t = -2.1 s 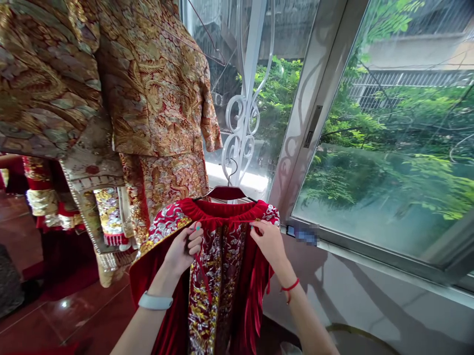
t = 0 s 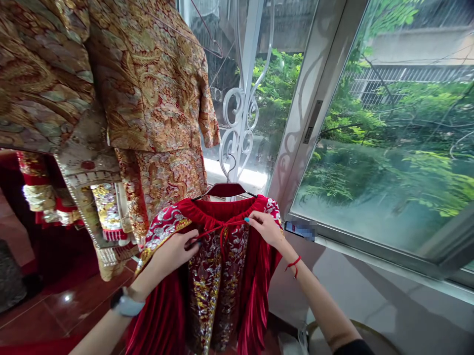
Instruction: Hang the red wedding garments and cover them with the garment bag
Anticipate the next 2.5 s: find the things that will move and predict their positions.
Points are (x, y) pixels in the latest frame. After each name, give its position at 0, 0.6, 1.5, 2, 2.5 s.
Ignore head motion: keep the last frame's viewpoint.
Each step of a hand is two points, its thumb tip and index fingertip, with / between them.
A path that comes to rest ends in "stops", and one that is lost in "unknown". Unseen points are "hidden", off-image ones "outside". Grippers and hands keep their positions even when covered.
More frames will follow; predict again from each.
red pleated embroidered skirt: (211, 274) (211, 266) (212, 273) (211, 265) (212, 264)
left hand: (199, 236)/(193, 240) (192, 239)/(192, 230) (182, 248)/(178, 249) (151, 209)/(155, 210) unknown
right hand: (245, 219)/(249, 226) (250, 224)/(249, 225) (255, 242)/(254, 241) (270, 206)/(267, 201) (271, 204)/(266, 199)

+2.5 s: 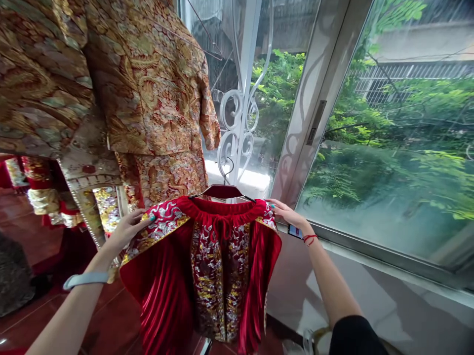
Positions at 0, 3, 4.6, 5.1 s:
red pleated embroidered skirt: (211, 271) (236, 253) (236, 253) (215, 274)
red embroidered jacket: hidden (141, 325) (96, 331) (98, 312)
right hand: (272, 209)/(267, 203) (223, 300)/(224, 236) (228, 306)/(222, 283) (258, 206)/(251, 197)

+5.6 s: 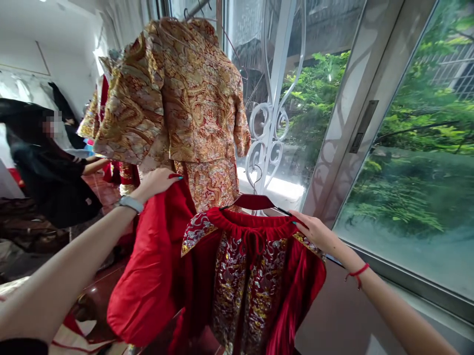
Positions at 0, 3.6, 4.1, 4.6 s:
red pleated embroidered skirt: (248, 281) (277, 285) stops
red embroidered jacket: (152, 266) (210, 267) (210, 263) (222, 268)
right hand: (295, 222)/(285, 213) (323, 235)/(320, 233) (325, 212)/(323, 215) (318, 258)/(317, 259)

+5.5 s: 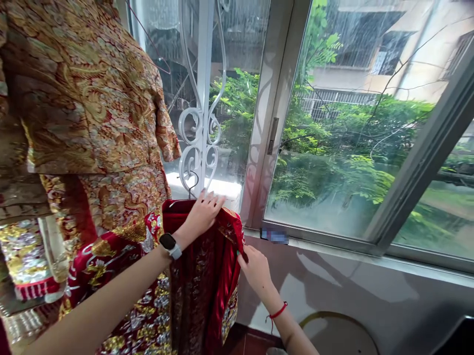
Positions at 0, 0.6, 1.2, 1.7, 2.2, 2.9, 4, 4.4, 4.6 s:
red pleated embroidered skirt: (201, 276) (204, 273) (208, 281) (193, 268) (177, 253) stops
red embroidered jacket: (152, 291) (198, 280) (177, 279) (177, 262) (175, 265) (175, 279) (184, 282) (185, 285) (183, 282)
left hand: (213, 212)/(223, 203) (213, 202)/(220, 184) (243, 248)/(253, 241) unknown
right hand: (241, 254)/(238, 258) (232, 257)/(235, 268) (271, 241)/(274, 253) (261, 253)/(264, 264) (222, 278)/(219, 276) (251, 202)/(252, 205) (257, 242)/(252, 239) (256, 244)/(252, 236) (240, 239)/(244, 220)

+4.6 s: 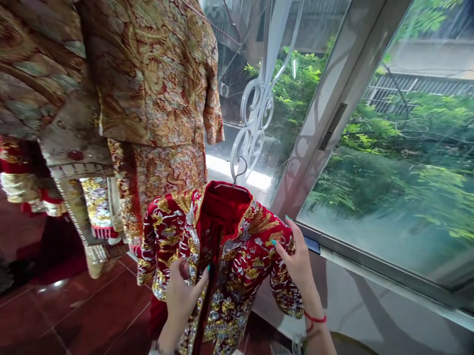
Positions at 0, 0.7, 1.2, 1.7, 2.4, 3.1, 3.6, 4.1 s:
red embroidered jacket: (215, 266) (209, 274) (205, 270) (200, 273) (213, 272) (206, 277) (203, 271) (202, 268)
left hand: (204, 267)/(189, 259) (198, 275)/(203, 256) (137, 245)/(140, 244) (127, 264)/(118, 266) (208, 236)/(203, 237) (200, 249)/(201, 244) (208, 258)/(208, 250) (140, 243)/(126, 238)
right hand: (278, 238)/(285, 219) (264, 201)/(258, 200) (259, 213)/(257, 202) (262, 210)/(255, 205) (244, 243)/(240, 241) (258, 244)/(254, 235) (235, 251)/(235, 238) (258, 263)/(256, 249)

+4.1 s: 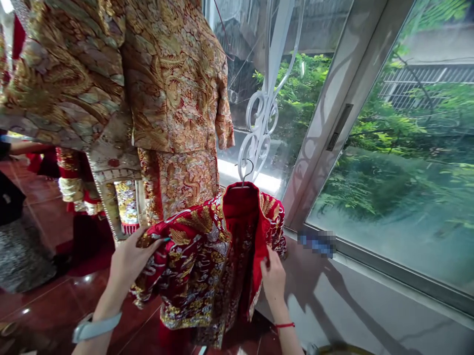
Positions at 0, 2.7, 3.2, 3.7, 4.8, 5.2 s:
red embroidered jacket: (215, 261) (225, 254) (221, 258) (224, 260) (220, 256) (219, 257)
left hand: (164, 236)/(152, 232) (215, 332)/(216, 323) (224, 347)/(224, 342) (230, 348)/(230, 341) (225, 337)/(222, 334) (226, 335)/(222, 331)
right hand: (267, 261)/(265, 247) (222, 347)/(223, 343) outside/(232, 344) outside/(238, 341) (235, 353)/(236, 327) (236, 350)/(239, 322)

